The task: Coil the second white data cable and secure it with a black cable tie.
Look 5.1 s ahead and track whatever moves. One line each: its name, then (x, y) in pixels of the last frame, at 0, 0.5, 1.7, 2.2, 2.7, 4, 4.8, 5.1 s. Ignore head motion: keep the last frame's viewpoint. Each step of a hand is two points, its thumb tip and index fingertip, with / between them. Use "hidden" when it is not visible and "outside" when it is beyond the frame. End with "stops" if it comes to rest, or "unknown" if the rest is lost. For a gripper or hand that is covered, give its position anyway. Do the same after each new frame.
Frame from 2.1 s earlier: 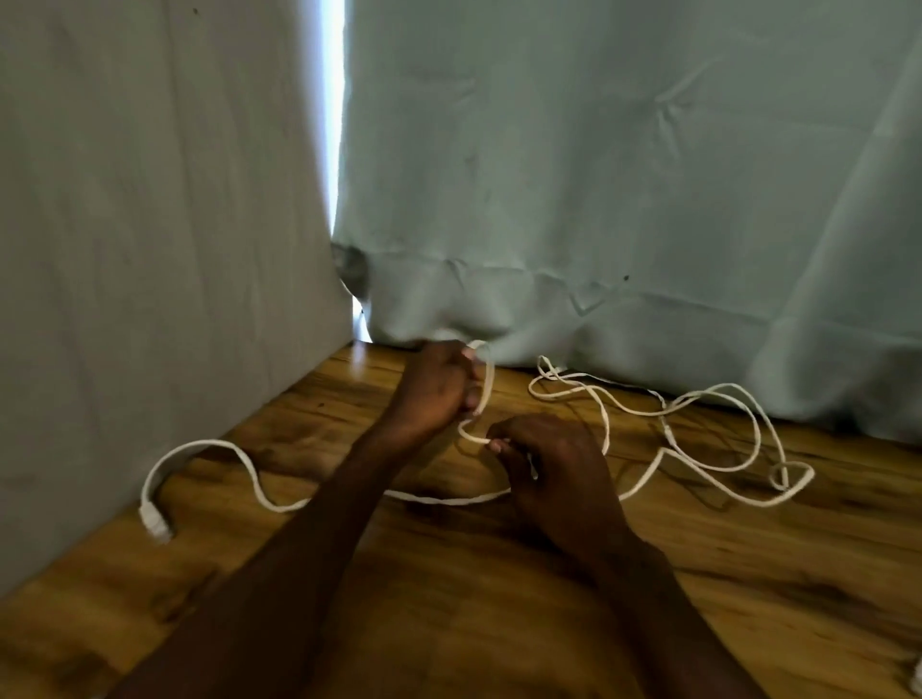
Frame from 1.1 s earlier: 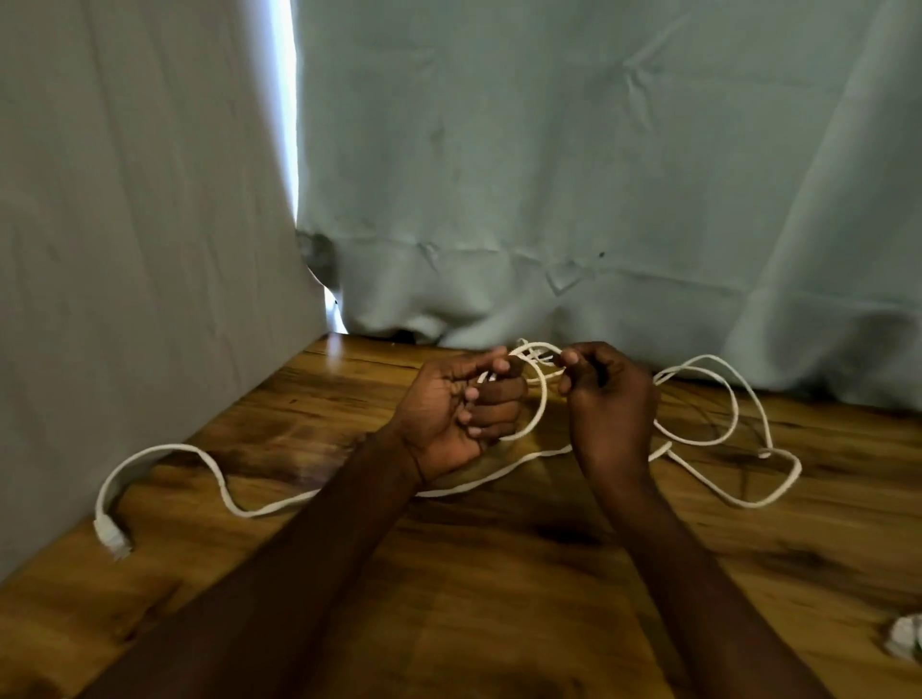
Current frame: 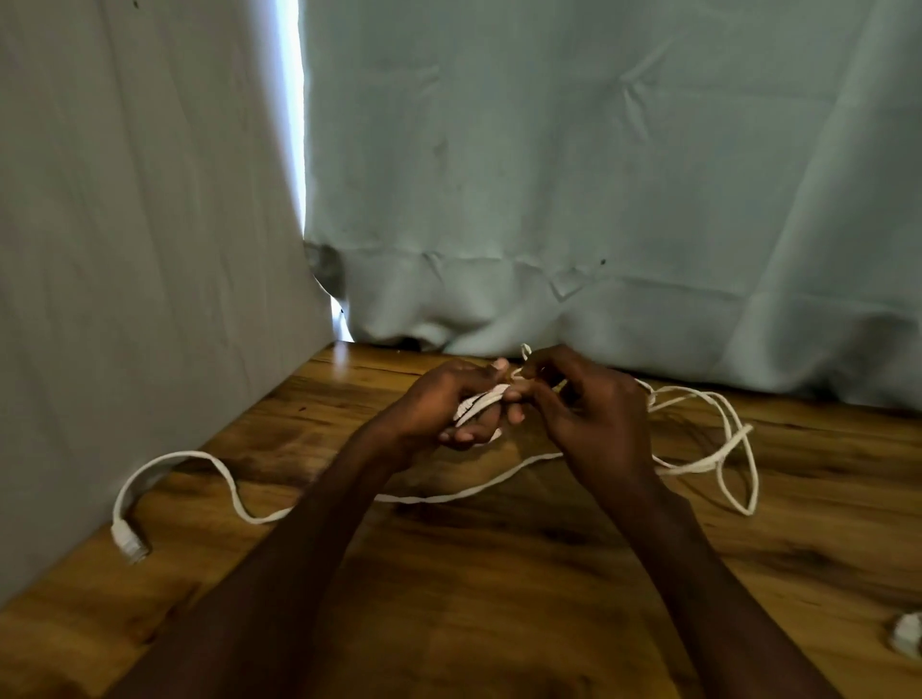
white data cable: (484, 404) (426, 359) (501, 370) (477, 414) (508, 411) (432, 356) (510, 411) (513, 378)
left hand: (503, 360)/(514, 417) (410, 317)/(421, 320) (479, 333)/(481, 354) (494, 363)/(499, 391) (508, 359)/(516, 400) (407, 312)/(422, 316) (511, 355)/(507, 403) (499, 335)/(497, 368)
right hand: (526, 379)/(528, 371) (476, 424)/(490, 435) (541, 370)/(535, 396) (455, 457)/(463, 460) (529, 365)/(515, 373) (471, 431)/(460, 417) (532, 366)/(516, 382) (532, 356)/(509, 376)

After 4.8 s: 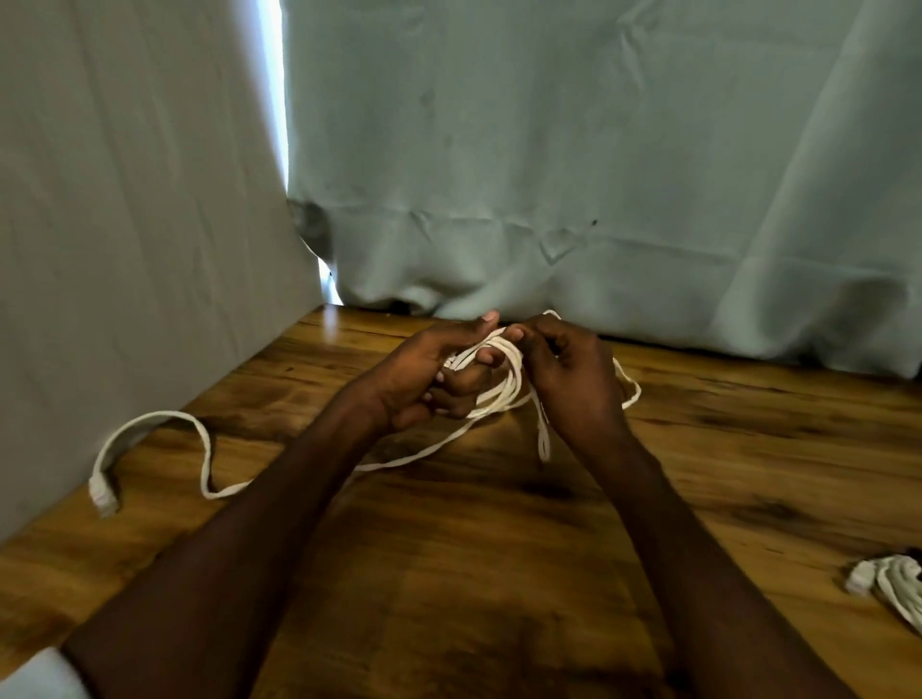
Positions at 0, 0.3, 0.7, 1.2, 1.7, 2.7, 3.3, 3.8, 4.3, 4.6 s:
white data cable: (493, 369) (496, 336) (496, 345) (489, 369) (486, 343) (506, 364) (453, 324) (485, 331) (503, 374) (492, 348)
left hand: (494, 313)/(489, 360) (483, 293)/(480, 326) (493, 293)/(497, 338) (491, 304)/(480, 320) (475, 286)/(464, 316) (502, 314)/(527, 359) (433, 293)/(426, 307) (475, 291)/(476, 339) (499, 304)/(486, 359) (467, 295)/(469, 337)
right hand: (516, 325)/(501, 342) (516, 314)/(492, 335) (519, 316)/(500, 345) (514, 313)/(505, 365) (515, 307)/(490, 331) (538, 314)/(512, 358) (521, 335)/(521, 343) (457, 399)/(438, 391) (529, 323)/(525, 330) (523, 324)/(493, 326)

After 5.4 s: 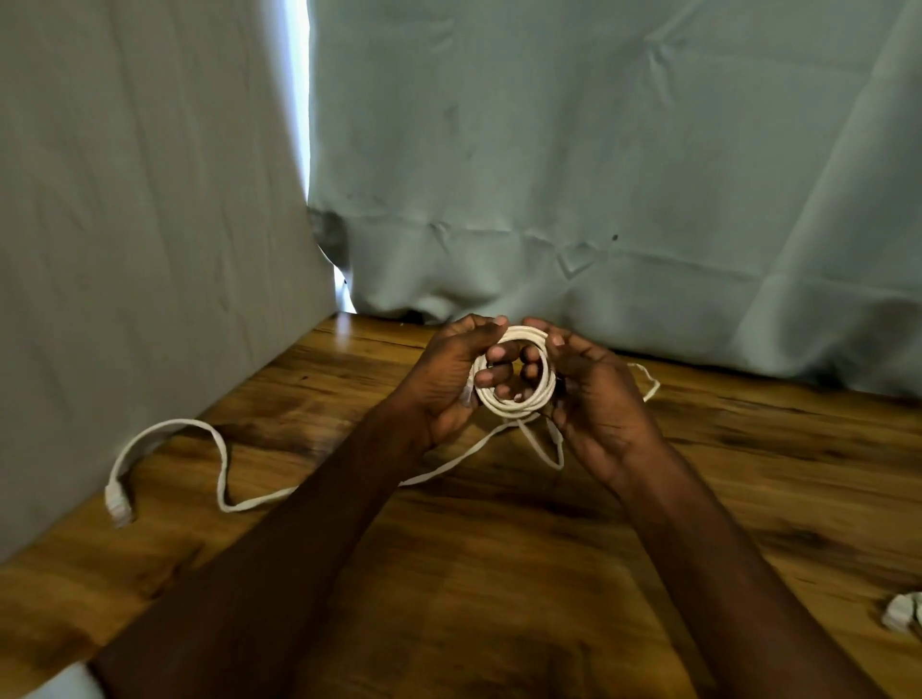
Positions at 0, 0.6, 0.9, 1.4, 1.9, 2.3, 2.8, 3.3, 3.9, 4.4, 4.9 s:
white data cable: (514, 372) (542, 373) (545, 375) (622, 381) outside (902, 491) (898, 479) (600, 378) (494, 349) (501, 345) (507, 348)
black cable tie: hidden hidden hidden outside outside outside outside (735, 376) (588, 319) (573, 333) (624, 313)
left hand: (508, 325)/(505, 339) (545, 327)/(520, 337) (545, 326)/(532, 336) (633, 316)/(634, 350) outside (889, 436)/(875, 438) (884, 422)/(868, 424) (583, 331)/(563, 341) (476, 305)/(466, 317) (481, 302)/(473, 312) (488, 303)/(479, 311)
right hand: (544, 342)/(522, 330) (562, 315)/(539, 355) (568, 315)/(562, 359) (636, 316)/(656, 348) outside outside outside (704, 366)/(723, 385) (584, 338)/(577, 332) (593, 339)/(576, 339) (610, 338)/(598, 320)

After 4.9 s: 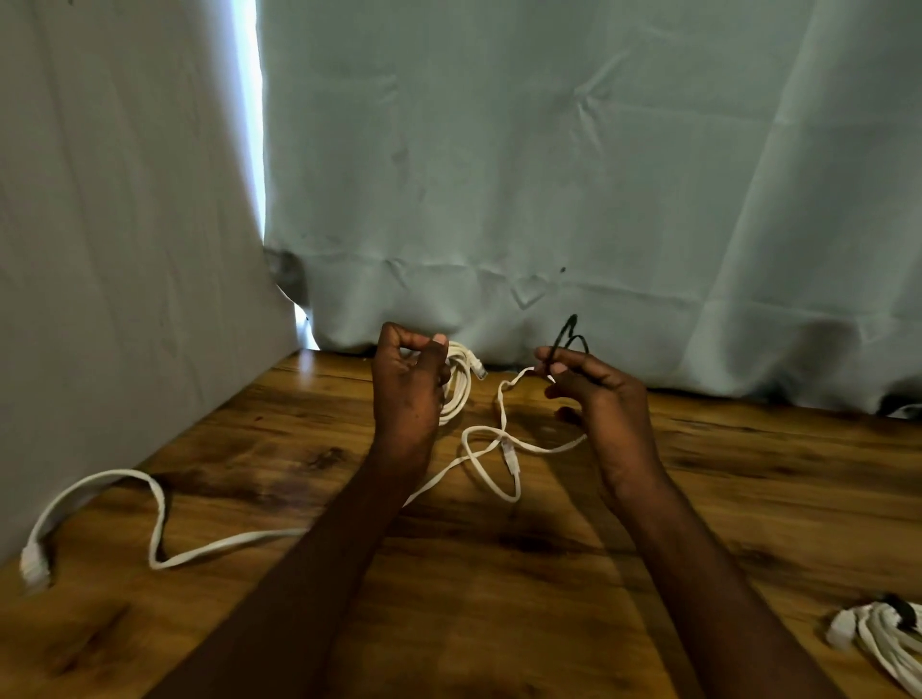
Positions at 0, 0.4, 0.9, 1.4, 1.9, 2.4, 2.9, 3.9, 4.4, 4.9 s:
white data cable: (458, 380) (462, 383) (465, 386) (481, 381) (514, 386) (513, 382) (522, 378) (433, 393) (442, 402) (489, 434)
black cable tie: (566, 343) (537, 374) (519, 389) (473, 414) (492, 414) (505, 421) (509, 355) (438, 371) (475, 389) (518, 431)
left hand: (438, 337)/(429, 345) (443, 340)/(433, 347) (451, 340)/(438, 349) (468, 341)/(452, 351) (501, 335)/(488, 362) (507, 343)/(502, 372) (501, 344)/(516, 350) (408, 350)/(429, 346) (419, 349)/(441, 351) (497, 379)/(507, 398)
right hand: (556, 368)/(543, 350) (550, 381)/(568, 364) (525, 387)/(518, 368) (494, 408)/(475, 391) (493, 395)/(486, 394) (521, 374)/(499, 372) (512, 373)/(502, 377) (493, 370)/(485, 354) (514, 360)/(501, 350) (534, 359)/(520, 370)

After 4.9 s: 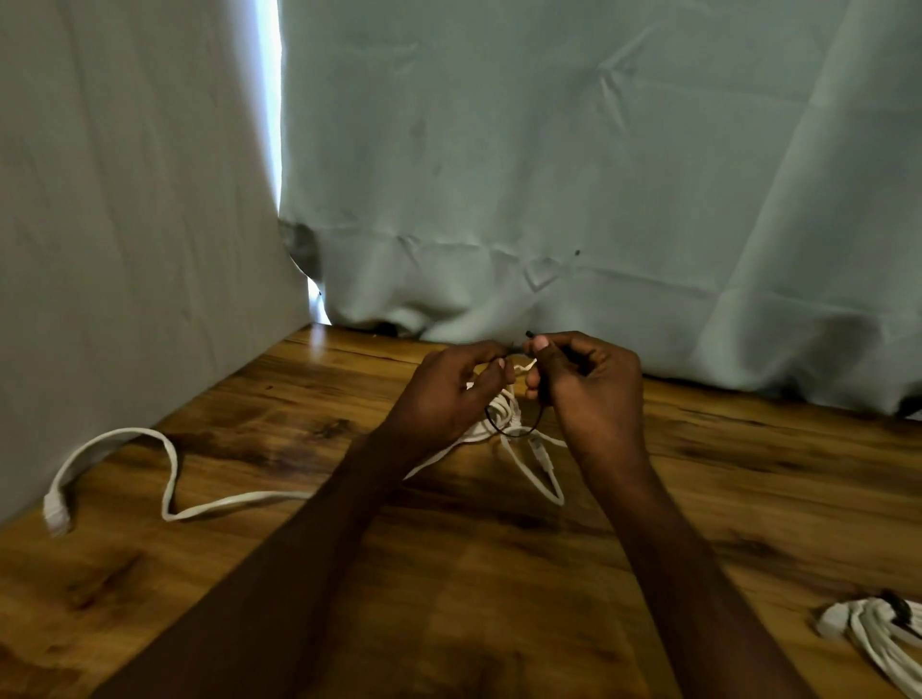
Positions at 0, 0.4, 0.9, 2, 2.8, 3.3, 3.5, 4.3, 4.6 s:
white data cable: (493, 412) (498, 417) (496, 420) (497, 422) (498, 425) (503, 422) (501, 423) (476, 382) (478, 388)
black cable tie: (521, 411) (533, 415) (531, 419) (527, 418) (511, 414) (519, 402) (531, 360) (480, 360) (483, 362)
left hand: (503, 358)/(512, 378) (516, 366)/(533, 375) (514, 368)/(524, 377) (516, 366)/(525, 377) (513, 371)/(528, 386) (528, 355)/(525, 370) (523, 359)/(521, 374) (459, 328)/(470, 341) (472, 327)/(474, 346)
right hand: (541, 340)/(526, 349) (545, 342)/(528, 345) (547, 350)/(528, 354) (550, 350)/(531, 363) (531, 357)/(523, 353) (528, 359)/(528, 356) (568, 337)/(568, 328) (501, 377)/(496, 371) (491, 373)/(493, 370)

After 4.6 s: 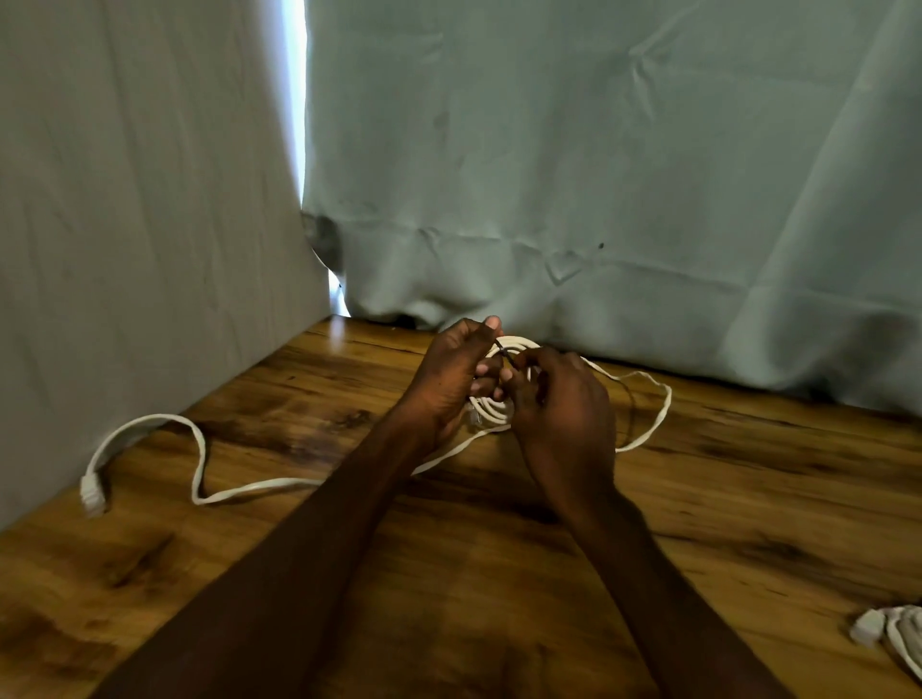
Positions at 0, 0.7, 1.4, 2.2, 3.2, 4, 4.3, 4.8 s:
white data cable: (500, 382) (514, 389) (524, 412) (558, 409) (510, 397) (519, 421) (520, 427) (553, 442)
black cable tie: (506, 356) (515, 373) (544, 372) (558, 369) (517, 377) (521, 375) (553, 352) (566, 387)
left hand: (495, 321)/(496, 339) (511, 332)/(508, 344) (538, 357)/(522, 373) (561, 372)/(563, 365) (508, 347)/(519, 367) (516, 355)/(513, 364) (529, 361)/(526, 376) (561, 411)/(562, 377)
right hand: (514, 367)/(516, 364) (520, 397)/(506, 391) (573, 345)/(558, 364) (548, 396)/(553, 410) (533, 385)/(533, 364) (525, 374)/(519, 361) (538, 359)/(542, 354) (559, 385)/(557, 378)

